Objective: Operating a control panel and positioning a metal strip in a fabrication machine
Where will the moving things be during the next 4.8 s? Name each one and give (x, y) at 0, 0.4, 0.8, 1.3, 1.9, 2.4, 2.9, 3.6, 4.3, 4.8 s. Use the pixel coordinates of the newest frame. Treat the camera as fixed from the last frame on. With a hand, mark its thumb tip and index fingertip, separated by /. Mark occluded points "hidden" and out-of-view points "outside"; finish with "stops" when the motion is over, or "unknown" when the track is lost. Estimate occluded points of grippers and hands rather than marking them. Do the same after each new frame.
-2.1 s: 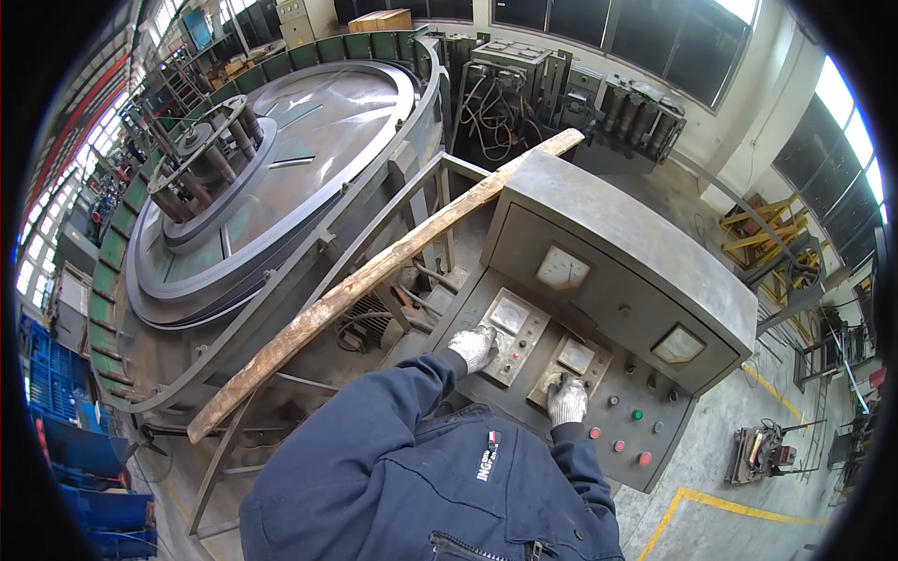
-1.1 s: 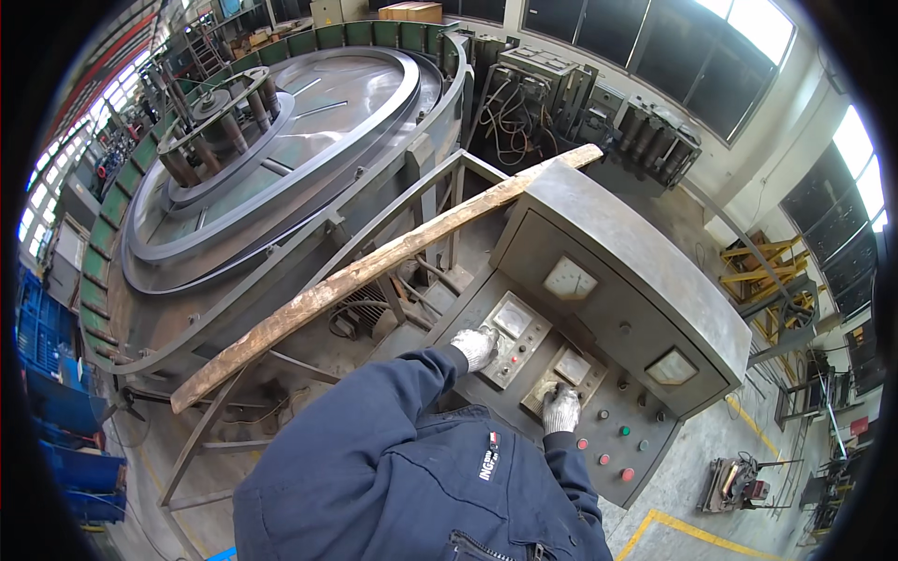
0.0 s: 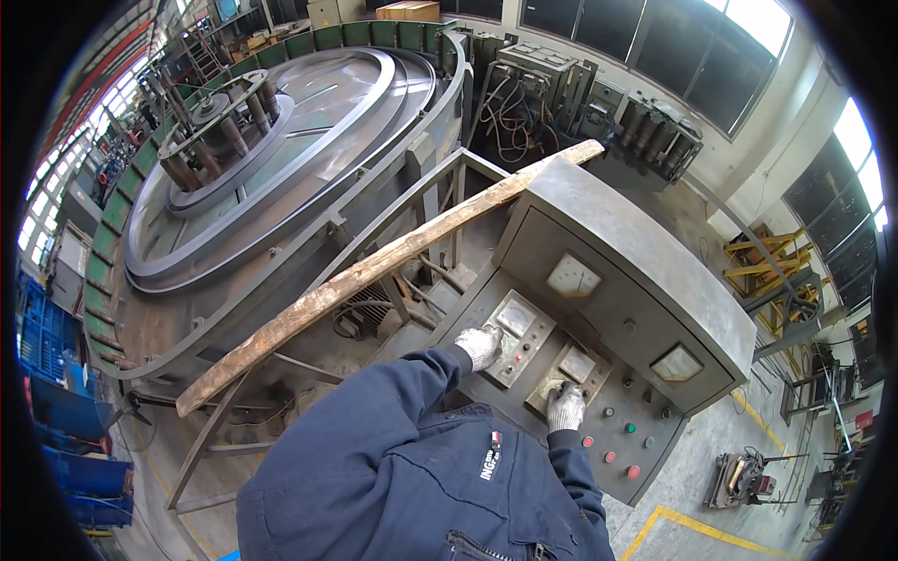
black speed control knob: (500, 337) (498, 337) (499, 337) (499, 337) (499, 336) (500, 335) (496, 337) (486, 329) stops
left hand: (497, 348)/(492, 341) (498, 350)/(491, 342) (498, 350)/(491, 341) (498, 348)/(491, 341) (499, 349)/(492, 342) (499, 350)/(492, 342) (498, 350)/(490, 341) (491, 344)/(483, 331) stops
right hand: (555, 389)/(564, 387) (556, 389)/(563, 387) (556, 389)/(564, 387) (555, 389)/(564, 388) (555, 389)/(564, 387) (554, 389)/(564, 387) (554, 388)/(563, 389) (546, 384)/(550, 383) stops

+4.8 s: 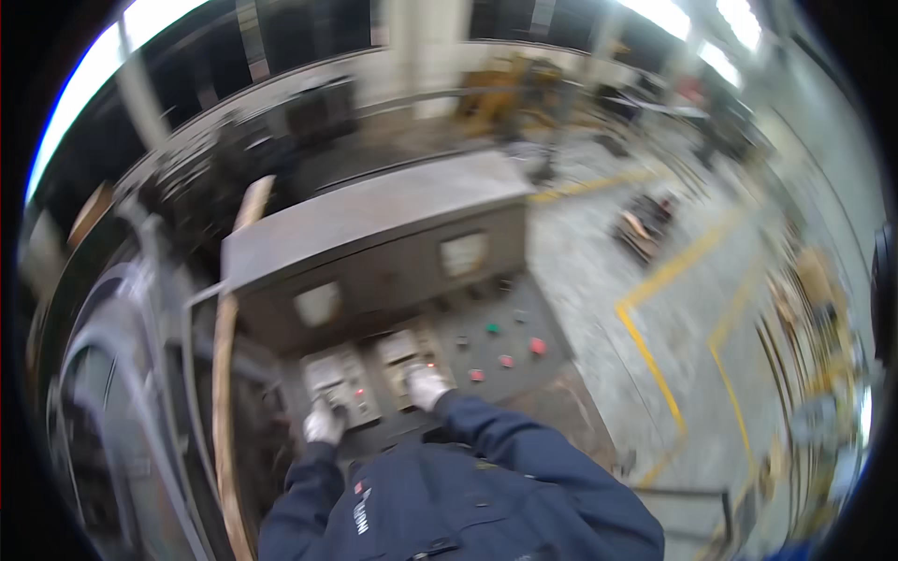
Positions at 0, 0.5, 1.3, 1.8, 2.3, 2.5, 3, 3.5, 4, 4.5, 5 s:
black speed control knob: (327, 404) (341, 393) stops
black speed control knob: (414, 372) (426, 361) stops
left hand: (338, 410)/(325, 408) (352, 402)/(342, 396) stops
right hand: (409, 381)/(408, 379) (420, 371)/(427, 358) stops

